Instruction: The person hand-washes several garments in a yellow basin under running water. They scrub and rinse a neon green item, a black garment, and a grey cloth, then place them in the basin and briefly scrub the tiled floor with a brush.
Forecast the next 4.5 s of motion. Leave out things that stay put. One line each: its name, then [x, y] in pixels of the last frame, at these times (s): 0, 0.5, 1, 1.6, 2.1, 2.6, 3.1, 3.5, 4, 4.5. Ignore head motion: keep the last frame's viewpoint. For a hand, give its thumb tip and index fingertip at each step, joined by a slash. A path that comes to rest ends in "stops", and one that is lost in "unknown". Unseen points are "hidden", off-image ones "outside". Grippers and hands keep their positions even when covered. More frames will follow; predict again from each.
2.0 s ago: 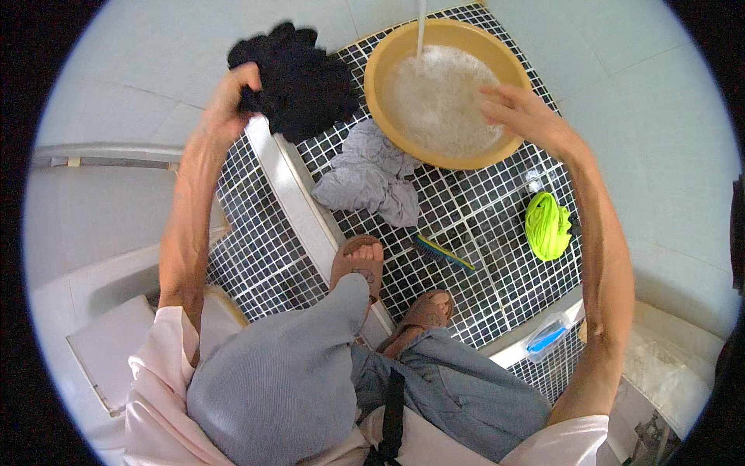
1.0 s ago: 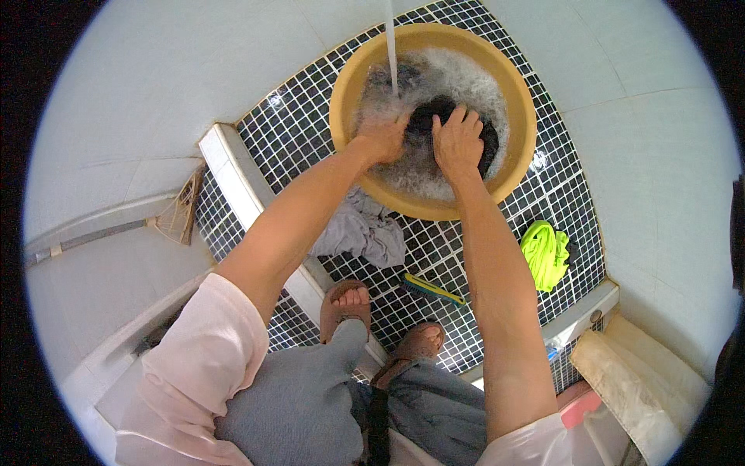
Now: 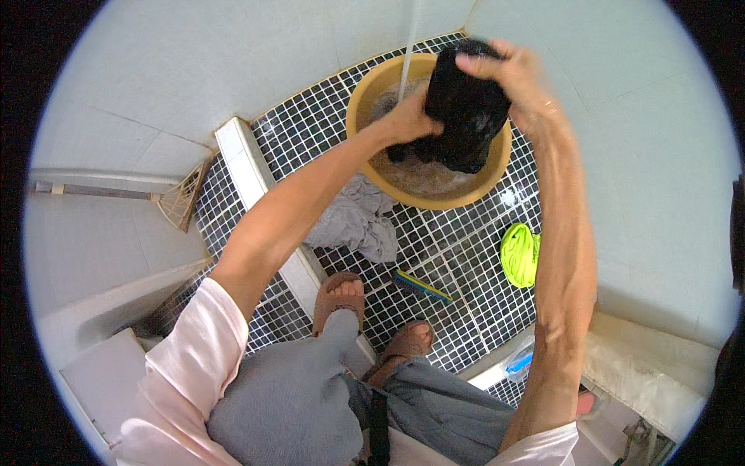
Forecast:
black garment: [463, 111] [451, 113] [430, 138] [432, 148] [455, 105] [430, 129] [428, 133] [421, 142] [427, 140] [432, 125]
left hand: [447, 132]/[450, 85] [438, 81]/[435, 67] [399, 156]/[406, 125] [407, 139]/[406, 131] [444, 144]/[425, 103] [390, 86]/[394, 95] [410, 145]/[408, 116] [401, 164]/[395, 159] [407, 142]/[406, 125] [390, 90]/[396, 96]
right hand: [460, 64]/[456, 55] [498, 72]/[496, 83] [415, 152]/[447, 119] [413, 169]/[424, 154] [484, 31]/[471, 40] [479, 109]/[486, 109] [422, 144]/[438, 140] [419, 169]/[426, 160] [439, 126]/[435, 132] [489, 112]/[488, 105]

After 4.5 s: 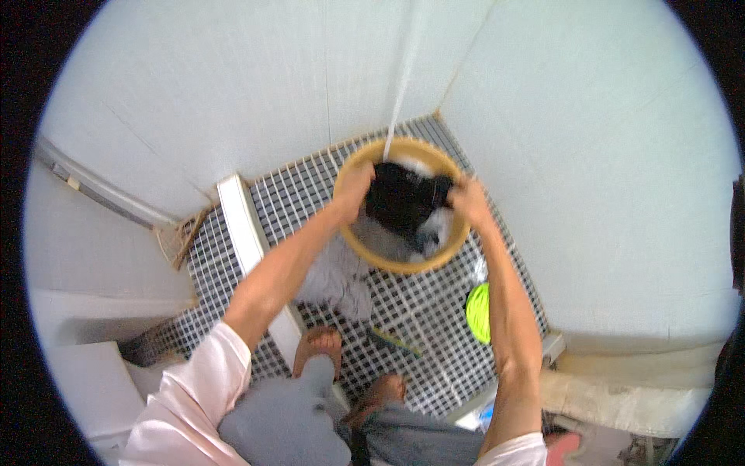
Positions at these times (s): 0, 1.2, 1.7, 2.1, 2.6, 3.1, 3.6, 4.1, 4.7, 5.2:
black garment: [405, 200] [403, 214] [397, 212] [379, 204] [387, 189] [440, 141] [437, 154] [391, 208] [398, 217] [425, 162]
left hand: [372, 169]/[376, 174] [381, 199]/[380, 191] [376, 187]/[374, 177] [382, 159]/[386, 159] [383, 130]/[390, 131] [328, 51]/[334, 49] [347, 45]/[350, 49] [375, 236]/[389, 217] [373, 233]/[374, 228] [411, 88]/[418, 82]

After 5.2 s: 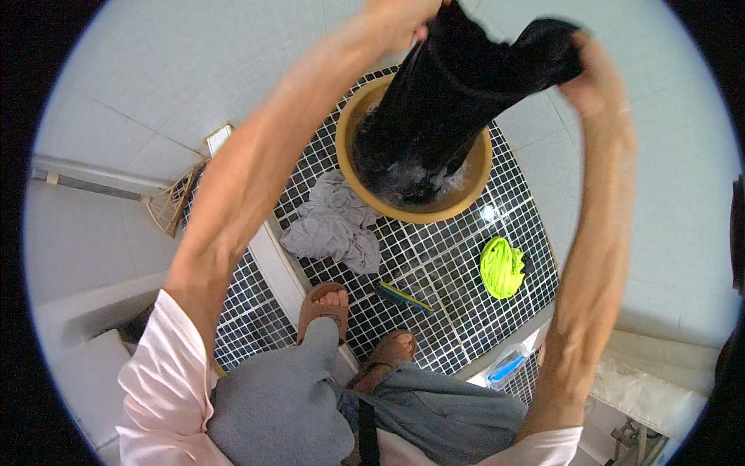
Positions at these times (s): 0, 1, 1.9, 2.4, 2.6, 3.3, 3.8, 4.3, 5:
black garment: [442, 99] [399, 149] [459, 71] [414, 158] [407, 166] [385, 179] [438, 103] [431, 137] [405, 173]
left hand: [426, 15]/[434, 9] [378, 164]/[384, 155] [440, 104]/[427, 89] [396, 164]/[417, 134] [386, 167]/[395, 153] [385, 160]/[395, 150] [509, 12]/outside [437, 106]/[459, 76] [404, 168]/[420, 150]
right hand: [572, 31]/[555, 24] [413, 189]/[420, 176] outside [443, 175]/[448, 144] [422, 188]/[429, 163] [409, 194]/[408, 189] [472, 26]/outside [462, 110]/[455, 85] [415, 183]/[419, 166]

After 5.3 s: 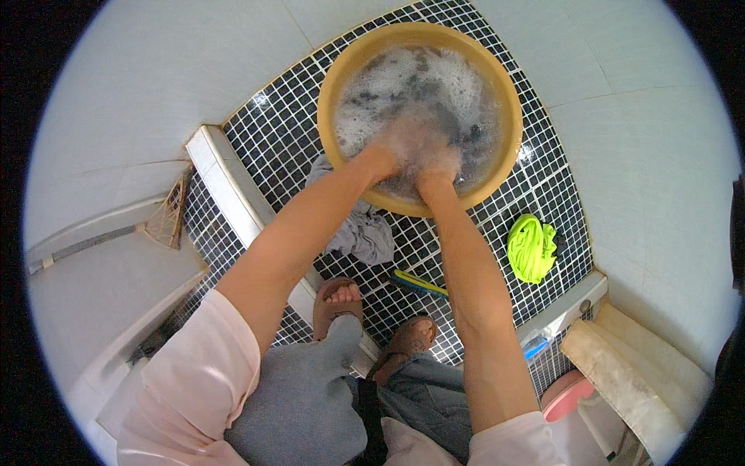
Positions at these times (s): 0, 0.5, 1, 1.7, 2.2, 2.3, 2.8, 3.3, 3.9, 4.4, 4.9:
black garment: [421, 130] [426, 185] [455, 197] [410, 141] [409, 128] [409, 130] [465, 104] [420, 337] [450, 132] [466, 151] [431, 155]
left hand: [420, 141]/[434, 122] [439, 94]/[448, 62] [482, 4]/outside [398, 138]/[409, 109] [397, 144]/[402, 124] [394, 146]/[406, 118] [406, 120]/[395, 118] [464, 35]/[479, 20] [410, 83]/[445, 90] [457, 184]/[455, 135] [427, 181]/[405, 141]
right hand: [420, 151]/[425, 138] [471, 95]/[458, 77] [523, 26]/outside [432, 141]/[434, 119] [429, 147]/[432, 134] [427, 144]/[430, 135] [540, 50]/[526, 30] [537, 238]/[539, 199] [491, 96]/[474, 86] [501, 45]/[484, 56] [438, 80]/[463, 82]

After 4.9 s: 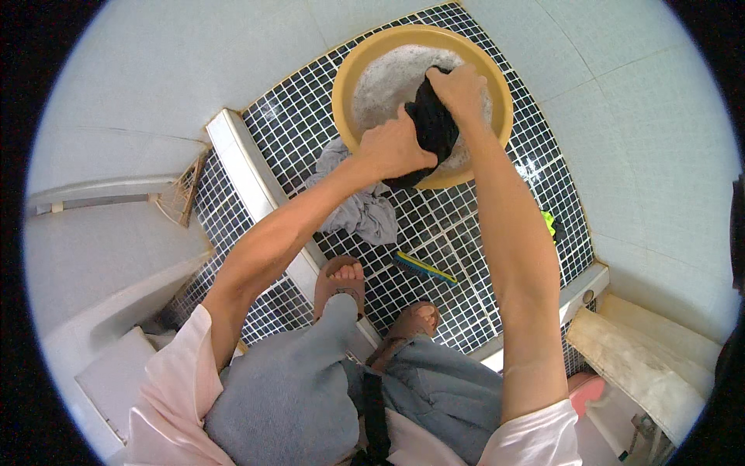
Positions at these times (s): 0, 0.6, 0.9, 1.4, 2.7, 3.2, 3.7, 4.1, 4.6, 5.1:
black garment: [431, 126] [427, 99] [429, 100] [431, 112] [511, 251] [524, 243] stops
grey cloth: [360, 207] [360, 207] [360, 207] [360, 207] [360, 207] [314, 194] [422, 108] [422, 101] [424, 112] [430, 109]
left hand: [428, 156]/[408, 123] [394, 92]/[436, 100] [381, 77]/[427, 93] [462, 141]/[454, 114] [337, 223]/[339, 173] [297, 186]/[306, 152] outside [397, 79]/[371, 47] [397, 143]/[396, 134] [405, 138]/[407, 127]
right hand: [437, 72]/[459, 76] [520, 42]/[462, 29] [479, 11]/[456, 23] [428, 53]/[439, 64] [537, 222]/[555, 223] [495, 197]/[502, 180] [469, 83]/[452, 77] [467, 103]/[473, 97] [430, 139]/[436, 112] [435, 145]/[436, 128]

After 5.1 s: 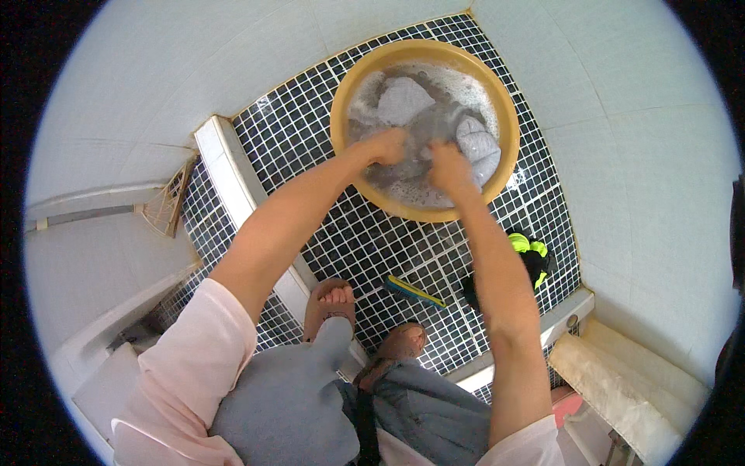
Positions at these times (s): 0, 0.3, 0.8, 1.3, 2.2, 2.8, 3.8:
grey cloth: [431, 128] [451, 133] [540, 69] [430, 142] [431, 142] [423, 131] [440, 135]
left hand: [402, 157]/[405, 144] [413, 146]/[417, 105] [441, 80]/[426, 54] [388, 136]/[386, 113] [402, 132]/[400, 123] [445, 45]/[450, 51] [368, 111]/[379, 104]
right hand: [434, 167]/[435, 149] [511, 101]/[503, 87] unknown

